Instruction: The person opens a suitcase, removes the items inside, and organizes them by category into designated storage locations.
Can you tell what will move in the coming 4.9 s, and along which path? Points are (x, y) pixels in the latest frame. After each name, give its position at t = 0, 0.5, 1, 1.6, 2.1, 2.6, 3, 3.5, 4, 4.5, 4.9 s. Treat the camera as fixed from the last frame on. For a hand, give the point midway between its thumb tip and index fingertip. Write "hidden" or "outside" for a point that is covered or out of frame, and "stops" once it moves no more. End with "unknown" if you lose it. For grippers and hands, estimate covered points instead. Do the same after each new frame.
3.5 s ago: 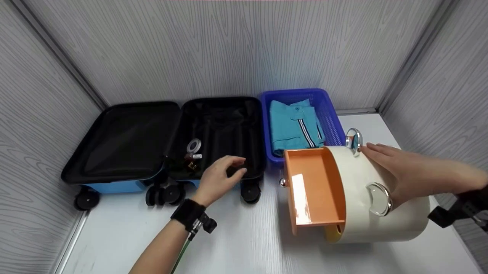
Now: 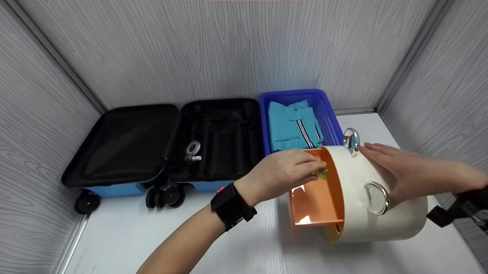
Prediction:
orange drawer: (314, 194) (314, 194) (314, 194) (314, 194) (313, 188) (316, 187) (321, 188) (331, 189) stops
yellow drawer: (332, 232) (332, 232) (332, 232) (332, 232) (332, 232) (332, 232) (332, 232) (332, 232) (332, 232) (326, 202) (322, 196)
black and gold lipstick: (321, 174) hidden hidden (307, 190) (307, 190) (312, 188) (328, 188) hidden hidden hidden hidden
left hand: (318, 168) (308, 187) (313, 189) (292, 158) (281, 178) (288, 177) (304, 176) (323, 176) (316, 183) (315, 188) (312, 190)

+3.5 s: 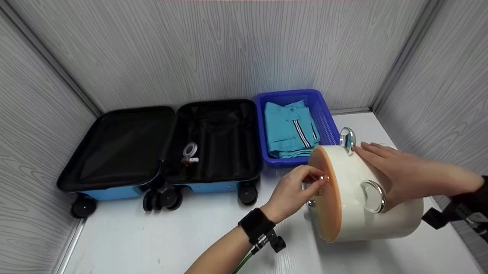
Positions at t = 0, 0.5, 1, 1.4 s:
yellow drawer: (323, 209) (323, 209) (320, 201) (316, 195)
left hand: (320, 175) (313, 183) (312, 188) (309, 190)

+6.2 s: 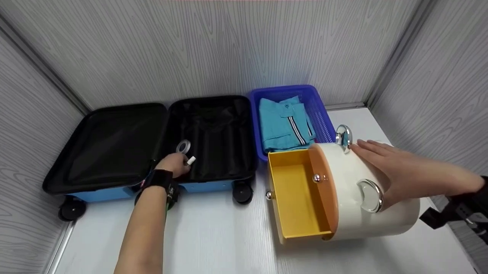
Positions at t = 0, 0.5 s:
nail polish bottle with white cap: (188, 162) (229, 139)
left hand: (186, 163) (225, 142)

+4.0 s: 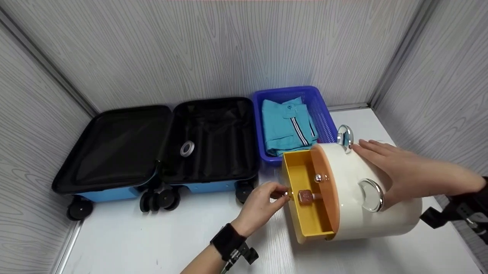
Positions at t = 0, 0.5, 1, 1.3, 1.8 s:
yellow drawer: (307, 195) (314, 196) (320, 202) stops
left hand: (287, 191) (304, 188) (311, 187) (310, 189) (305, 198)

